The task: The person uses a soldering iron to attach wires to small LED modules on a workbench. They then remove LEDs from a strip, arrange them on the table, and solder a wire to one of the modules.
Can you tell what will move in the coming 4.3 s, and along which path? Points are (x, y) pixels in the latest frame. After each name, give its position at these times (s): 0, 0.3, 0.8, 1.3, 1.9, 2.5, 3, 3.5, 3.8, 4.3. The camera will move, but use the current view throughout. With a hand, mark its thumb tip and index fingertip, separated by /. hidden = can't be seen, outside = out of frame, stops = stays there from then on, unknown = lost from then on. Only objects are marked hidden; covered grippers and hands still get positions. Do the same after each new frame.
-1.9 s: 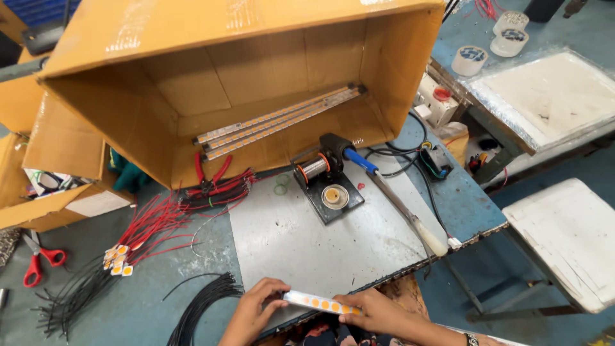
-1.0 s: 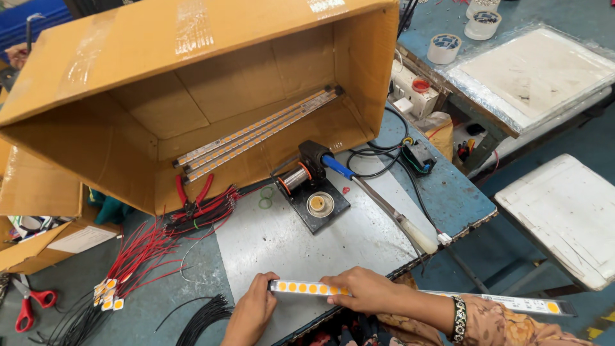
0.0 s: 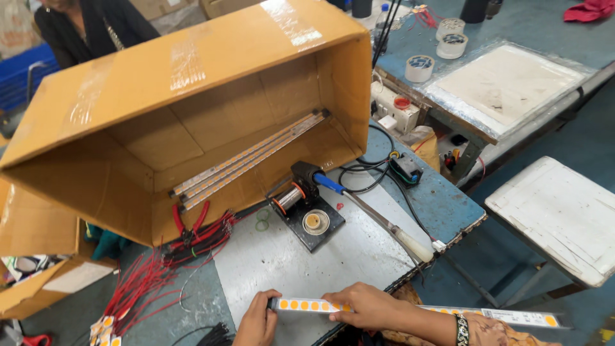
long clear plastic LED tube: (418, 311) (426, 320) (424, 308) (418, 308) (392, 310) (349, 300) (342, 301) (343, 298) (344, 298) (334, 297)
small black end cap: (274, 303) (279, 317) (275, 320) (274, 329) (260, 319) (262, 314) (259, 314) (253, 312) (214, 323) (222, 301)
bunch of yellow and white LED modules: (418, 310) (408, 320) (398, 309) (393, 312) (338, 306) (333, 298) (323, 296) (328, 294) (329, 294) (320, 293)
left hand: (270, 311)/(278, 292) (284, 329)/(286, 306) (284, 328)/(277, 311) (280, 339)/(277, 322) (265, 323)/(258, 311) (269, 318)/(261, 308) (267, 316)/(259, 306) (260, 315)/(251, 302) (224, 328)/(214, 316) (231, 306)/(225, 294)
right hand: (333, 318)/(323, 301) (345, 332)/(333, 313) (343, 328)/(330, 309) (340, 333)/(327, 316) (332, 316)/(324, 299) (330, 308)/(325, 291) (327, 307)/(320, 289) (328, 305)/(321, 286) (330, 307)/(326, 286) (330, 311)/(329, 291)

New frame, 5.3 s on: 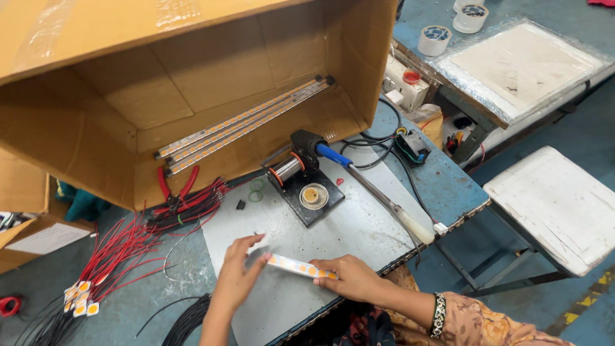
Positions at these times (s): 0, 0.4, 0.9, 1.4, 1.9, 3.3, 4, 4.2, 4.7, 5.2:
long clear plastic LED tube: (332, 276) (402, 291) (425, 256) (447, 271) (435, 247) (421, 251) (424, 251) (424, 250) (374, 250) (371, 250)
bunch of yellow and white LED modules: (312, 271) (320, 282) (391, 261) (397, 273) (391, 251) (392, 252) (394, 251) (388, 249) (363, 250) (358, 249)
left hand: (268, 256)/(261, 237) (301, 293)/(293, 268) (300, 285)/(291, 268) (304, 291)/(300, 274) (297, 271)/(290, 252) (282, 262)/(275, 242) (277, 262)/(275, 247) (277, 265)/(279, 249) (279, 270)/(271, 249) (275, 269)/(271, 259)
right hand: (315, 283)/(308, 265) (319, 292)/(310, 274) (347, 308)/(341, 297) (337, 286)/(328, 271) (334, 264)/(326, 258) (335, 259)/(329, 252) (341, 259)/(335, 252) (342, 258)/(337, 252) (351, 257)/(344, 250) (341, 254)/(335, 246)

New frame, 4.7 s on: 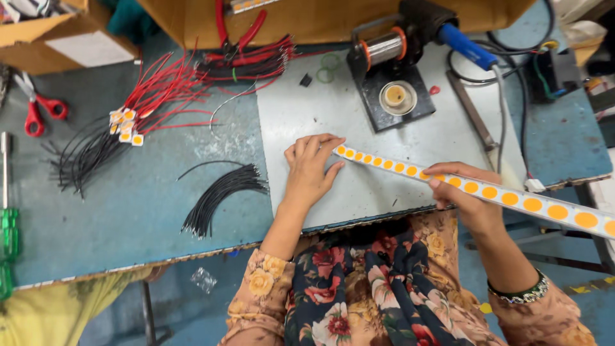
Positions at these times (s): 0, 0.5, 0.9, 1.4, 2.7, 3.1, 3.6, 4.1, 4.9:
long clear plastic LED tube: (471, 187) (464, 186) (467, 189) (497, 201) (481, 195) (484, 197) (520, 221) (554, 245) (556, 227)
bunch of yellow and white LED modules: (455, 183) (448, 179) (433, 177) (414, 173) (383, 158) (375, 157) (368, 145) (354, 140) (345, 137)
left hand: (343, 165)/(343, 140) (338, 162)/(339, 151) (331, 163)/(338, 155) (336, 163)/(339, 154) (330, 156)/(332, 147) (329, 153)/(330, 144) (335, 151)/(334, 142) (330, 152)/(331, 143) (330, 152)/(330, 144)
right hand: (435, 183)/(428, 173) (425, 176)/(418, 165) (429, 182)/(425, 172) (434, 183)/(431, 175) (433, 182)/(428, 173) (446, 188)/(441, 179) (434, 183)/(428, 173) (437, 184)/(430, 176) (460, 190)/(449, 186)

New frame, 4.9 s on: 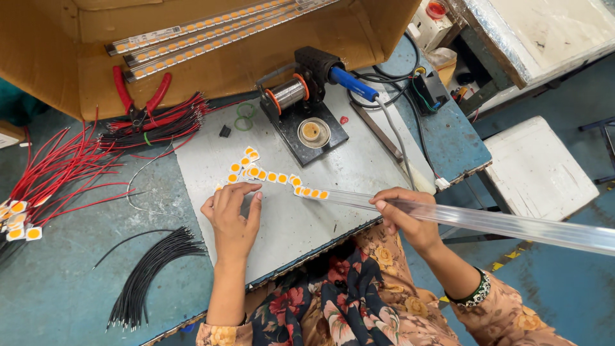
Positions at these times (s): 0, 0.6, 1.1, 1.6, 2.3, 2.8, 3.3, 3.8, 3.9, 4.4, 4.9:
long clear plastic LED tube: (456, 216) (463, 214) (465, 217) (466, 216) (464, 218) (469, 224) (432, 212) (443, 219) (443, 220) (378, 224) (389, 238)
small black end cap: (225, 132) (225, 132) (225, 132) (225, 132) (225, 132) (225, 132) (225, 132) (225, 132) (225, 132) (225, 132) (212, 140)
left hand: (260, 196)/(258, 189) (260, 196)/(258, 189) (260, 196)/(258, 189) (259, 197)/(257, 189) (259, 197)/(257, 191) (261, 196)/(260, 190) (260, 200)/(258, 193) (257, 197)/(256, 192) (255, 200)/(254, 194) (211, 231)/(207, 222) (222, 151)/(207, 139)
right hand: (382, 204)/(373, 202) (395, 203)/(387, 201) (401, 206)/(391, 203) (403, 204)/(393, 201) (409, 205)/(402, 202) (406, 208)/(400, 203) (412, 209)/(408, 205) (412, 206)/(407, 202) (411, 206)/(407, 202) (371, 228)/(370, 222) (375, 239)/(373, 228)

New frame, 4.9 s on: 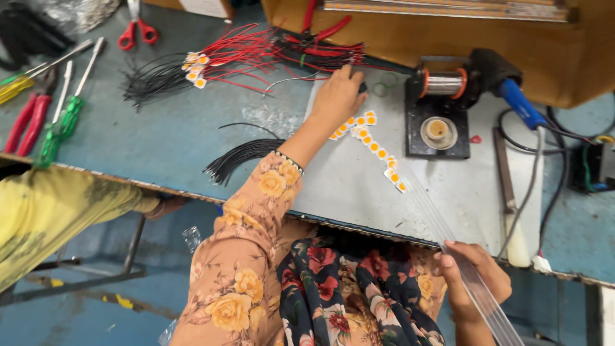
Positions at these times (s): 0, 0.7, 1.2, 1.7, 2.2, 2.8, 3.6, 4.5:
long clear plastic LED tube: (461, 261) (457, 290) (445, 308) (477, 339) (484, 342) (491, 306) (512, 315) outside
small black end cap: (361, 87) (334, 170) (322, 181) (328, 189) (330, 194) (321, 213) hidden hidden
left hand: (364, 99)/(360, 83) (338, 178)/(342, 161) (321, 187)/(322, 174) (325, 196)/(330, 184) (329, 198)/(333, 188) (321, 218)/(325, 204) (304, 239)/(310, 254) (307, 248)/(316, 268)
right hand: (446, 253)/(451, 242) (408, 248)/(410, 233) (389, 267)/(391, 250) (407, 281)/(404, 271) (411, 277)/(405, 266) (423, 265)/(418, 259) (435, 291)/(421, 284) outside/(422, 324)

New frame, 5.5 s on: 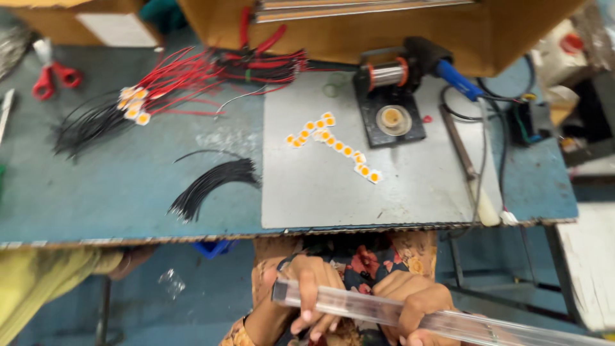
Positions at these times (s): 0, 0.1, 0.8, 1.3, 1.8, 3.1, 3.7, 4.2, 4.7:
long clear plastic LED tube: (437, 322) (441, 317) (184, 213) outside (199, 307) hidden hidden hidden hidden
small black end cap: (279, 291) (284, 287) outside outside hidden hidden hidden hidden hidden
left hand: (269, 270)/(302, 316) (277, 260)/(313, 309) outside/(211, 335) outside (221, 330)/(213, 330) (219, 215)/(212, 213) (209, 220)/(202, 216) (213, 275)/(207, 269) (336, 203)/(336, 182)
right hand: (417, 340)/(414, 336) (416, 332)/(415, 330) (294, 345)/(268, 312) (309, 338)/(288, 320) (322, 315)/(306, 306) (290, 286)/(275, 285) (307, 291)/(294, 278) (355, 219)/(352, 211) (361, 188)/(367, 171)

